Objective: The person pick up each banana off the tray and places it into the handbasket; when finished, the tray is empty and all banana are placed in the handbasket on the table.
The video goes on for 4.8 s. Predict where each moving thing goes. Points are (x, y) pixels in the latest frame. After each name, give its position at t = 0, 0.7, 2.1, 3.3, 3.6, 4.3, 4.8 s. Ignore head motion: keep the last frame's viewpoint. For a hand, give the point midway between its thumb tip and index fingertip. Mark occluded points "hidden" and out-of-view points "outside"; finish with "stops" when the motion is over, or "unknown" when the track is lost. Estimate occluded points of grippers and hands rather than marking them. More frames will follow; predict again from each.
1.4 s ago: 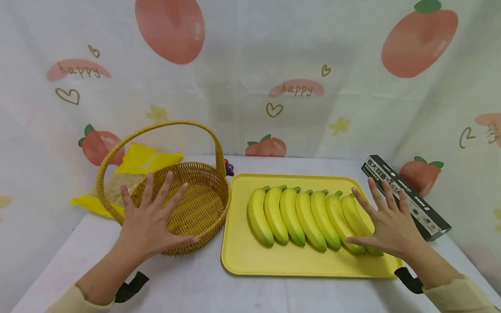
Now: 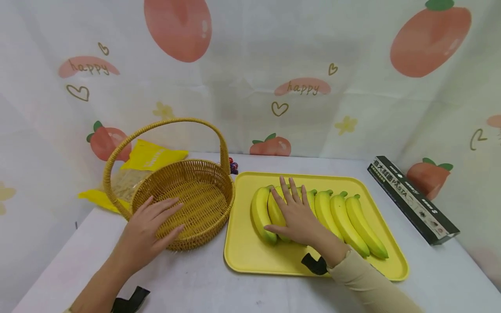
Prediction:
yellow banana: (261, 216) (261, 216) (254, 210) (250, 210) (247, 208) (249, 199) (228, 204)
left hand: (179, 215) (118, 196) (139, 215) (140, 219) (138, 225) stops
right hand: (266, 209) (245, 208) (249, 207) (244, 210) (246, 210) (250, 204) (231, 211)

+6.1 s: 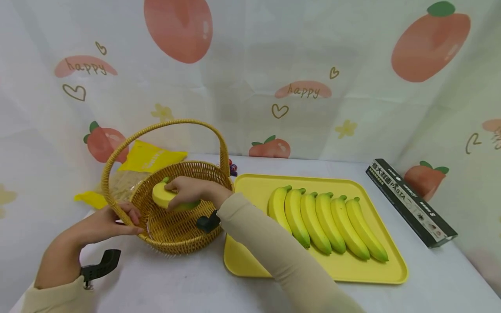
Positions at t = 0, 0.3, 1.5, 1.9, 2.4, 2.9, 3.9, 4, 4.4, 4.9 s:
yellow banana: (165, 197) (160, 203) (154, 220) stops
yellow banana: (277, 211) (277, 211) (277, 211) (277, 211) (277, 211) (277, 211) (262, 201) stops
right hand: (160, 199) (152, 202) (161, 200) (200, 206) (240, 217) (262, 208) (260, 203) stops

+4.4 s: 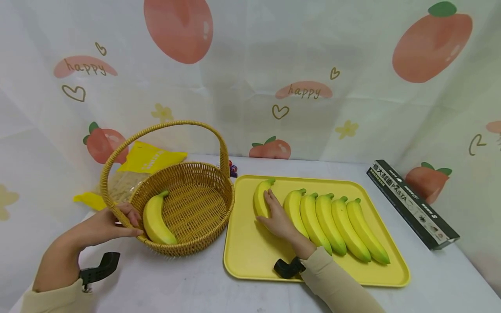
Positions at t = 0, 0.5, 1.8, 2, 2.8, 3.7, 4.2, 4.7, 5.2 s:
yellow banana: (261, 205) (259, 202) (206, 201) (193, 202) (174, 197) (171, 217) stops
right hand: (259, 205) (258, 204) (208, 207) (195, 206) (168, 198) (167, 210) (164, 203) (197, 198) (251, 200)

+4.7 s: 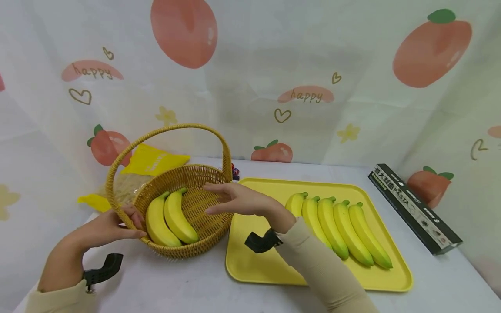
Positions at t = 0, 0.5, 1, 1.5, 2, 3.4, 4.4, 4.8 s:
yellow banana: (294, 207) (294, 207) (294, 207) (292, 219) (283, 212) (274, 211) (266, 202) (251, 200)
right hand: (201, 199) (254, 202) (282, 207) (282, 210) (279, 208) (271, 211) (266, 207) (252, 206)

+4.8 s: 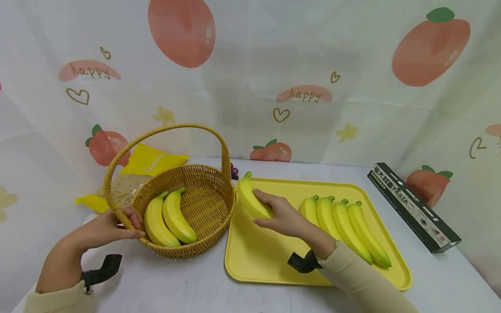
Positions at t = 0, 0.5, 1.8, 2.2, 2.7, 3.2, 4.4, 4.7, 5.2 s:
yellow banana: (250, 200) (220, 198) (187, 192) (185, 195) (187, 204) (189, 209) (196, 209) stops
right hand: (251, 206) (221, 203) (180, 199) (177, 197) (184, 209) (185, 211) (268, 209) (287, 210) (304, 218)

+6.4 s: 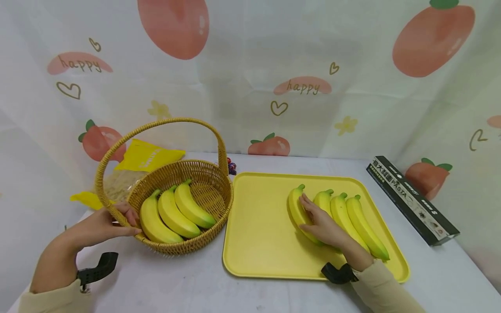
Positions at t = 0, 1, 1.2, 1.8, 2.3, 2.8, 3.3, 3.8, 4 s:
yellow banana: (297, 213) (281, 199) (275, 195) (230, 194) (180, 195) (152, 199) (145, 207) (144, 220) (144, 221)
left hand: (131, 231) (130, 231) (131, 231) (131, 231) (131, 230) (133, 223) (129, 211) (134, 215) (135, 217)
right hand: (298, 213) (283, 202) (275, 200) (231, 199) (179, 198) (147, 201) (135, 208) (139, 216) (139, 217)

